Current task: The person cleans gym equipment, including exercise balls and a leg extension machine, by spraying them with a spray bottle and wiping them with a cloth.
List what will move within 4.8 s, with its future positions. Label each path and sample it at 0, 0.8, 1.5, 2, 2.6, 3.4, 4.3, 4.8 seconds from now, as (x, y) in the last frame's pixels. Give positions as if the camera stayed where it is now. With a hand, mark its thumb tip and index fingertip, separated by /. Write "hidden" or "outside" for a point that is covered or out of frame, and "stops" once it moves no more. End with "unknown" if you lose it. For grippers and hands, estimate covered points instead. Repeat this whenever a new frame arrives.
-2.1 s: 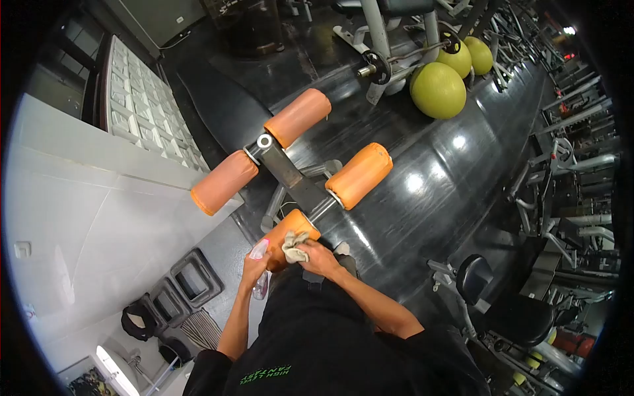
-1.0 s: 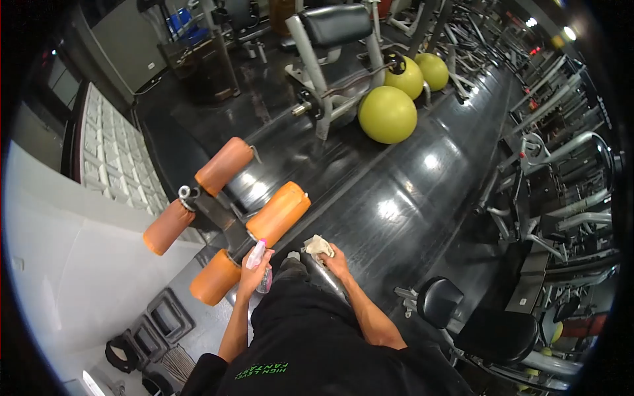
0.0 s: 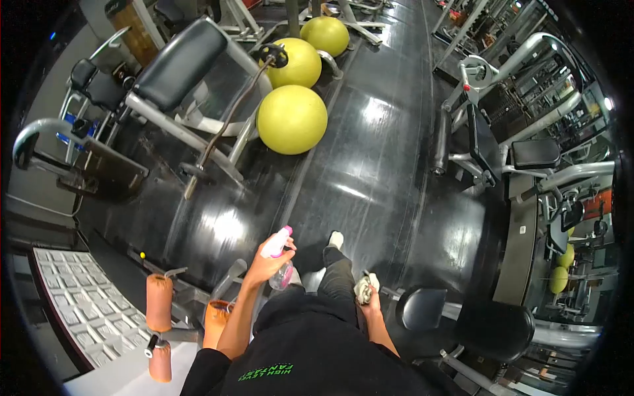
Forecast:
clear spray bottle with pink nozzle: (279, 262) (298, 151) (275, 97) (279, 117) (273, 127) (290, 134) (298, 135) (294, 131)
off-white cleaning cloth: (367, 288) (371, 156) (338, 101) (332, 96) (327, 107) (315, 110) (320, 112) (322, 111)
yellow-green exercise ball: (292, 120) (292, 120) (292, 120) (292, 120) (290, 121) (301, 123) stops
left hand: (294, 252)/(292, 237) (299, 137)/(298, 140) (278, 90)/(275, 88) (280, 108)/(274, 109) (275, 119)/(267, 122) (293, 132)/(286, 128) (303, 130)/(301, 133) (298, 127)/(296, 130)
right hand: (370, 284)/(365, 280) (373, 152)/(368, 153) (338, 98)/(338, 100) (331, 93)/(334, 94) (325, 105)/(326, 107) (321, 113)/(321, 106) (326, 113)/(326, 109) (327, 111)/(329, 108)

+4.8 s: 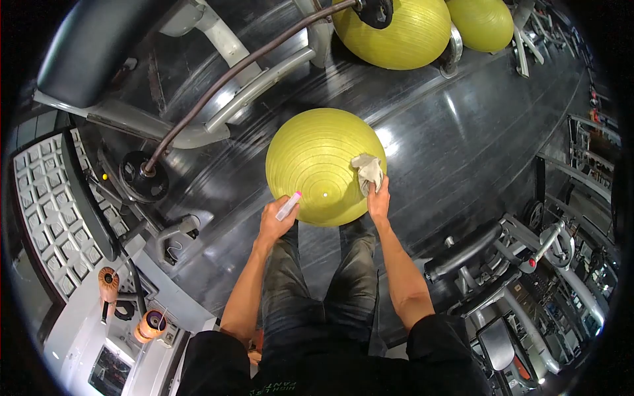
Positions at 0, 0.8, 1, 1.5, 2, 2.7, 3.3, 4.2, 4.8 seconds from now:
clear spray bottle with pink nozzle: (285, 210) (300, 187) (308, 163) (331, 175) (315, 182) (306, 180) (318, 149) (286, 157) (301, 150)
off-white cleaning cloth: (368, 171) (357, 178) (357, 191) (363, 203) (346, 198) (381, 197) (341, 185) (347, 158) (379, 148)
yellow-green exercise ball: (326, 167) (337, 165) (341, 173) (350, 186) (349, 190) (345, 190) (351, 178) (332, 163) (335, 157)
left hand: (297, 206)/(293, 205) (323, 175)/(319, 163) (320, 163)/(317, 145) (341, 183)/(341, 160) (332, 183)/(329, 173) (325, 180)/(327, 168) (346, 151)/(335, 144) (312, 152)/(308, 134) (332, 146)/(326, 127)
right hand: (372, 183)/(381, 172) (353, 187)/(367, 178) (351, 199)/(366, 194) (354, 214)/(367, 204) (352, 209)/(361, 199) (371, 202)/(383, 200) (343, 199)/(353, 190) (344, 173)/(355, 162) (372, 159)/(383, 150)

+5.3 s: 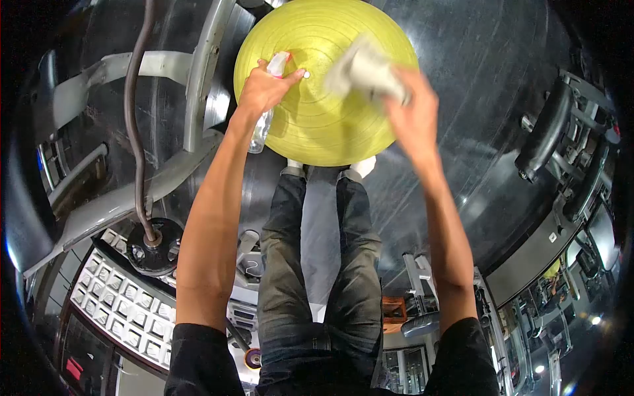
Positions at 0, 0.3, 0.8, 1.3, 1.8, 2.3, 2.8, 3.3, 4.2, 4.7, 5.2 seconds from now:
clear spray bottle with pink nozzle: (266, 106) (275, 106) (256, 114) (252, 166) (275, 208) (311, 199) (312, 203) (312, 202) (296, 200) (281, 188) (247, 126)
off-white cleaning cloth: (365, 71) (350, 51) (404, 48) (348, 166) (375, 124) (427, 136) (296, 145) (375, 88) (325, 156) (372, 149) (388, 139)
yellow-green exercise ball: (326, 79) (329, 81) (324, 85) (320, 111) (344, 134) (355, 151) (358, 150) (361, 147) (359, 147) (350, 148) (345, 124)
left hand: (303, 74)/(283, 56) (312, 75)/(290, 54) (292, 85)/(273, 65) (276, 163)/(259, 136) (291, 202)/(289, 190) (336, 191)/(338, 164) (330, 202)/(334, 169) (331, 197)/(336, 165) (314, 191)/(317, 172) (290, 179)/(294, 157) (265, 106)/(261, 88)
right hand: (386, 96)/(384, 69) (361, 83)/(353, 56) (398, 75)/(407, 57) (350, 187)/(347, 166) (370, 152)/(371, 127) (412, 147)/(420, 134) (323, 148)/(305, 149) (375, 112)/(371, 90) (351, 176)/(329, 172) (382, 179)/(373, 160) (385, 172)/(382, 149)

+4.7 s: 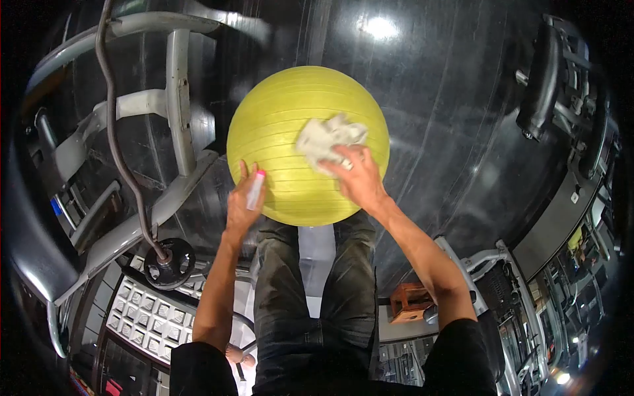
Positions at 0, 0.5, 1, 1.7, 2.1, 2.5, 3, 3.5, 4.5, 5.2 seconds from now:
clear spray bottle with pink nozzle: (253, 196) (214, 147) (259, 129) (246, 92) (243, 98) (235, 107) (255, 107) (247, 124) (263, 121) (226, 157)
off-white cleaning cloth: (329, 142) (342, 128) (351, 55) (373, 82) (307, 171) (325, 151) (281, 179) (349, 109) (377, 118) (423, 108)
yellow-green exercise ball: (308, 146) (298, 124) (294, 100) (293, 88) (293, 89) (289, 94) (294, 94) (306, 87) (333, 68) (301, 95)
left hand: (261, 187)/(259, 166) (224, 126)/(219, 110) (287, 110)/(282, 81) (279, 68)/(272, 47) (274, 75)/(271, 56) (268, 79)/(266, 63) (284, 81)/(283, 65) (278, 89)/(270, 74) (284, 89)/(279, 72) (221, 124)/(217, 125)
right hand: (349, 169)/(331, 153) (349, 162)/(336, 139) (354, 92)/(350, 61) (376, 112)/(377, 87) (316, 194)/(303, 179) (336, 159)/(331, 136) (291, 198)/(282, 179) (363, 109)/(374, 94) (389, 126)/(400, 112) (434, 117)/(440, 116)

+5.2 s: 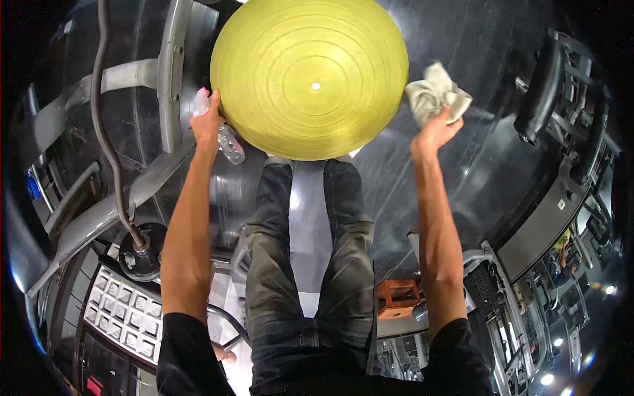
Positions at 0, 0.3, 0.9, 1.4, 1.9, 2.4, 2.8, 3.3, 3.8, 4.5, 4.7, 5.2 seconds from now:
clear spray bottle with pink nozzle: (218, 131) (205, 126) (203, 116) (128, 201) hidden outside outside outside outside (390, 390) (378, 394) outside
off-white cleaning cloth: (437, 96) (418, 86) hidden hidden hidden hidden hidden hidden hidden hidden hidden hidden
yellow-green exercise ball: (309, 69) (302, 70) (305, 66) (359, 104) hidden hidden outside outside outside outside outside outside
left hand: (218, 92)/(211, 95) (196, 93)/(191, 94) (197, 79)/(201, 78) (103, 158)/(128, 127) unknown
right hand: (448, 106)/(452, 106) (426, 85)/(430, 82) (392, 63)/(385, 66) (506, 148)/(489, 139) (575, 287)/(568, 260) unknown

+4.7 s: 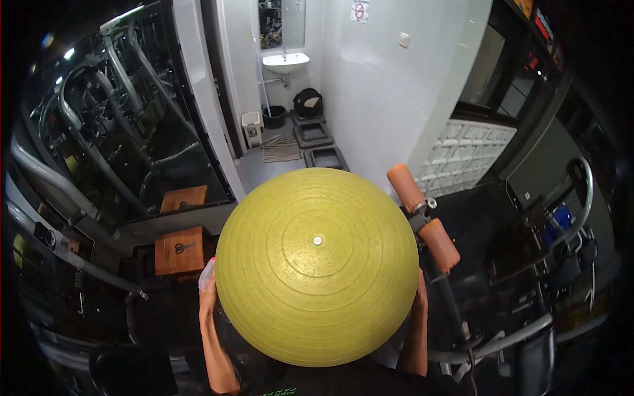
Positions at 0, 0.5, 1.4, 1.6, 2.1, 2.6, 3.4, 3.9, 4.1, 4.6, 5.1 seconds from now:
clear spray bottle with pink nozzle: (208, 279) (214, 201) (241, 114) (249, 105) (264, 89) (274, 72) (287, 92) (288, 99) (290, 100) (292, 103) (290, 96)
yellow-green exercise ball: (317, 266) (300, 189) (299, 116) (303, 104) (310, 85) (308, 76) (317, 98) (313, 104) stops
left hand: (214, 269)/(216, 263) (221, 183)/(225, 188) (249, 103)/(251, 108) (256, 95)/(258, 100) (270, 80)/(270, 85) (281, 68)/(281, 71) (295, 90)/(294, 96) (295, 98)/(293, 102) (299, 99)/(296, 104) (301, 101)/(297, 104) (297, 94)/(296, 96)
right hand: (405, 268)/(400, 265) (382, 208)/(376, 211) (361, 147)/(358, 151) (359, 128)/(356, 132) (356, 99)/(353, 103) unknown

